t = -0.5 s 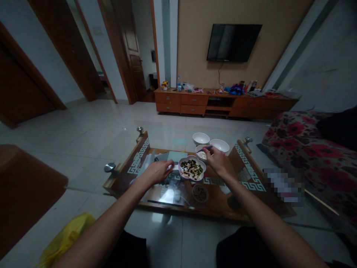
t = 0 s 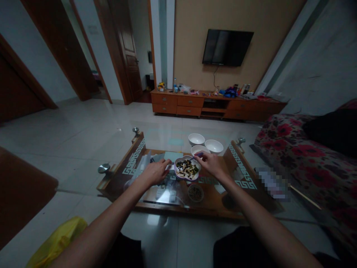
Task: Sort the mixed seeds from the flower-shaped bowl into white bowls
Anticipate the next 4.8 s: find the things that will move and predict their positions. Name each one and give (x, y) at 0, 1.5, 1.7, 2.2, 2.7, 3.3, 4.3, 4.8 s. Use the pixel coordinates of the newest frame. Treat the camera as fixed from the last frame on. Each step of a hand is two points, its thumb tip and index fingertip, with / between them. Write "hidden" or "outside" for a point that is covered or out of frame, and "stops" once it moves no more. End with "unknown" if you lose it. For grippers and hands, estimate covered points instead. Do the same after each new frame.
purple tweezers: (197, 156) (204, 151) (204, 151) (212, 156) (215, 158) (209, 160) (203, 161) (201, 162)
right hand: (196, 156)/(195, 156) (203, 150)/(203, 150) (203, 151)/(202, 150) (215, 157)/(214, 158) (219, 161)/(215, 160) (211, 162)/(209, 161) (204, 163)/(202, 163) (203, 164)/(202, 165)

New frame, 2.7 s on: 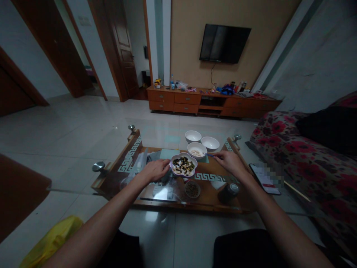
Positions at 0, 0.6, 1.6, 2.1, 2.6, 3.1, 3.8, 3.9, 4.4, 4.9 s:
purple tweezers: (211, 155) (205, 157) (199, 158) (197, 159) (200, 155) (198, 159) (207, 149) (209, 151) (216, 151) (189, 155)
right hand: (214, 157)/(211, 157) (207, 158)/(205, 158) (200, 160)/(199, 160) (199, 161)/(198, 162) (201, 156)/(200, 156) (199, 161)/(198, 161) (207, 150)/(206, 150) (211, 151)/(209, 151) (216, 150)/(216, 151) (188, 158)/(188, 158)

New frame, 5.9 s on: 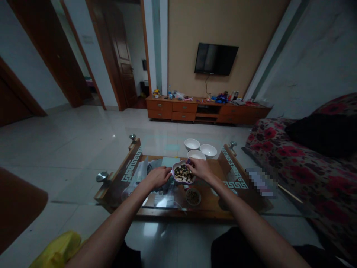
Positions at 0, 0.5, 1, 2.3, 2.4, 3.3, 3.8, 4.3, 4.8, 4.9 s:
purple tweezers: (187, 163) (183, 168) (183, 168) (182, 163) (183, 163) (198, 150) (180, 166) (183, 162) (194, 156) (187, 161)
right hand: (187, 165)/(186, 164) (183, 169)/(182, 169) (183, 171)/(181, 171) (182, 164)/(179, 164) (181, 164)/(178, 164) (197, 152)/(195, 151) (182, 169)/(178, 168) (184, 161)/(181, 161) (193, 156)/(191, 156) (187, 161)/(185, 161)

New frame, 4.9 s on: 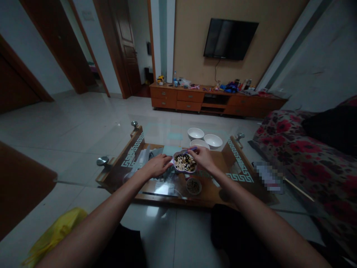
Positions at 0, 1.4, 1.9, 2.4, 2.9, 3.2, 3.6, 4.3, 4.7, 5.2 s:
right hand: (189, 150)/(187, 150) (184, 152)/(184, 155) (184, 154)/(183, 156) (184, 153)/(183, 155) (182, 154)/(181, 155) stops

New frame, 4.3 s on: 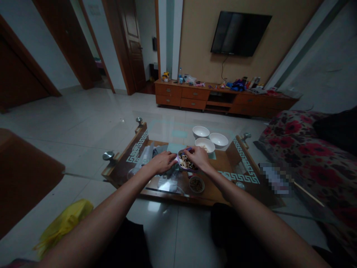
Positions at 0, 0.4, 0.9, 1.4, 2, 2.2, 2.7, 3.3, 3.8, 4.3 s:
purple tweezers: (187, 150) (189, 151) (188, 152) (201, 140) (229, 152) (230, 154) (207, 153) (202, 157) (199, 162) (201, 161)
right hand: (185, 150)/(184, 151) (186, 151)/(184, 151) (185, 152)/(184, 152) (201, 140)/(199, 141) (230, 151)/(227, 151) (229, 152)/(226, 153) (206, 155)/(203, 155) (200, 157)/(197, 156) (198, 162)/(195, 161) (198, 162)/(195, 162)

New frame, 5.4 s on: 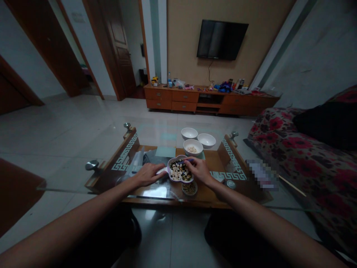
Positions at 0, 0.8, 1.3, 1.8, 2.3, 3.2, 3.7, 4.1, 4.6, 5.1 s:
purple tweezers: (186, 162) (203, 146) (259, 150) hidden hidden (191, 158) (193, 157) (189, 165) (196, 165) (193, 164)
left hand: (166, 172)/(164, 172) (166, 172)/(163, 173) (166, 172)/(162, 174) (166, 171)/(163, 173) (167, 171)/(164, 173) (167, 175)/(164, 169) (172, 182)/(169, 155) (176, 181)/(172, 155) (179, 182)/(174, 157) (180, 182)/(175, 157)
right hand: (185, 161)/(182, 161) (203, 145)/(202, 145) (255, 150)/(254, 150) (251, 172)/(263, 175) (252, 165)/(265, 166) (194, 160)/(190, 162) (191, 159)/(189, 162) (189, 166)/(186, 167) (197, 167)/(193, 167) (193, 166)/(189, 164)

